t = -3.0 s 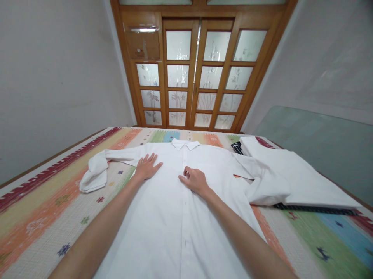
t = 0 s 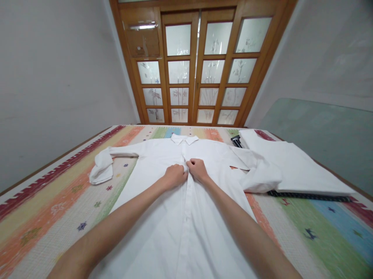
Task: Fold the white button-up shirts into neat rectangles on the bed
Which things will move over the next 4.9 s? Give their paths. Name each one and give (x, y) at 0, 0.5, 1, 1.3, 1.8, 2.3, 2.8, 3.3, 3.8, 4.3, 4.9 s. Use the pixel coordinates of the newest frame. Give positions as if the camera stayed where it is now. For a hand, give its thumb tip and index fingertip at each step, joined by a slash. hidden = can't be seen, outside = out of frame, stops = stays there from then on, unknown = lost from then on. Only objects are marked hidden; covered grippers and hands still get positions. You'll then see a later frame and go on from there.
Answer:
left hand: (185, 172)/(181, 174) (186, 174)/(186, 176) (158, 160)/(157, 155) (160, 159)/(158, 153) (157, 179)/(155, 167) (160, 218)/(165, 191) (159, 233)/(169, 203) (155, 208)/(160, 187) (177, 216)/(183, 200) outside/(189, 243) (183, 246)/(189, 249)
right hand: (188, 163)/(190, 169) (188, 163)/(187, 170) (186, 167)/(184, 168) (186, 165)/(184, 158) (185, 158)/(186, 152) (183, 190)/(182, 173) (185, 256)/(174, 218) outside outside (189, 242)/(194, 257) (183, 170)/(184, 175)

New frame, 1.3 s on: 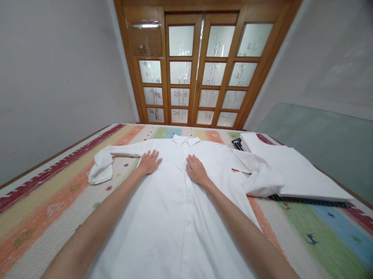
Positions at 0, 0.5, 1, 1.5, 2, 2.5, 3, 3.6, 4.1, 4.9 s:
left hand: (161, 160)/(159, 154) (158, 180)/(156, 167) (161, 221)/(167, 194) (161, 237)/(172, 206) (156, 210)/(162, 188) (180, 220)/(186, 203) outside/(193, 248) (186, 251)/(193, 254) unknown
right hand: (188, 166)/(185, 160) (187, 160)/(188, 154) (185, 192)/(184, 175) (187, 262)/(177, 221) outside outside (195, 248)/(198, 263) (185, 171)/(186, 177) (187, 170)/(186, 174) (189, 170)/(187, 174)

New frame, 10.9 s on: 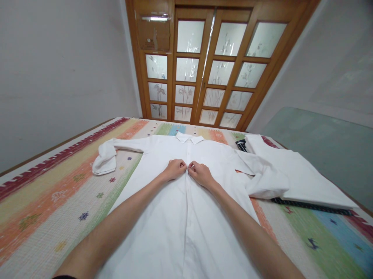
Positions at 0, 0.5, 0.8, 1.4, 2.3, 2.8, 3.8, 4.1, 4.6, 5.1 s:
white button-up shirt: (188, 191) (188, 191) (187, 191) (187, 192) (186, 195) (186, 195) (188, 201) (189, 202) (190, 201) (190, 198)
left hand: (185, 167)/(186, 169) (185, 167)/(186, 169) (185, 167)/(186, 169) (185, 168)/(187, 168) (181, 174)/(181, 163) (183, 212)/(185, 187) outside (169, 247)/(174, 246) (187, 194)/(189, 196) (193, 193)/(188, 194)
right hand: (190, 170)/(188, 169) (190, 170)/(188, 170) (190, 169)/(189, 170) (190, 168)/(188, 169) (186, 219)/(183, 191) outside/(174, 266) (187, 190)/(188, 189) (192, 194)/(192, 194) stops

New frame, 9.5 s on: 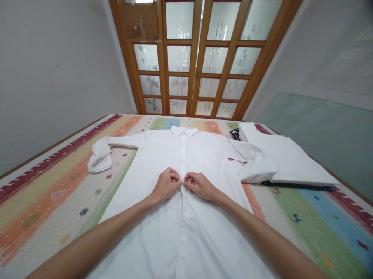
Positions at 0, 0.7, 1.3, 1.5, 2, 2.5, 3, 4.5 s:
white button-up shirt: (183, 184) (182, 187) (183, 188) (183, 188) (182, 191) stops
left hand: (179, 182)/(181, 185) (176, 190)/(178, 176) (171, 215)/(178, 194) (169, 210)/(181, 201) (170, 208)/(182, 203) (180, 217)/(187, 219) (182, 219)/(187, 218) (188, 212)/(178, 210)
right hand: (184, 184)/(184, 185) (183, 186)/(183, 187) (181, 272)/(179, 259) (174, 232)/(183, 227) (181, 224)/(186, 220) (185, 223)/(187, 226) (193, 220)/(189, 216) (181, 218)/(186, 218)

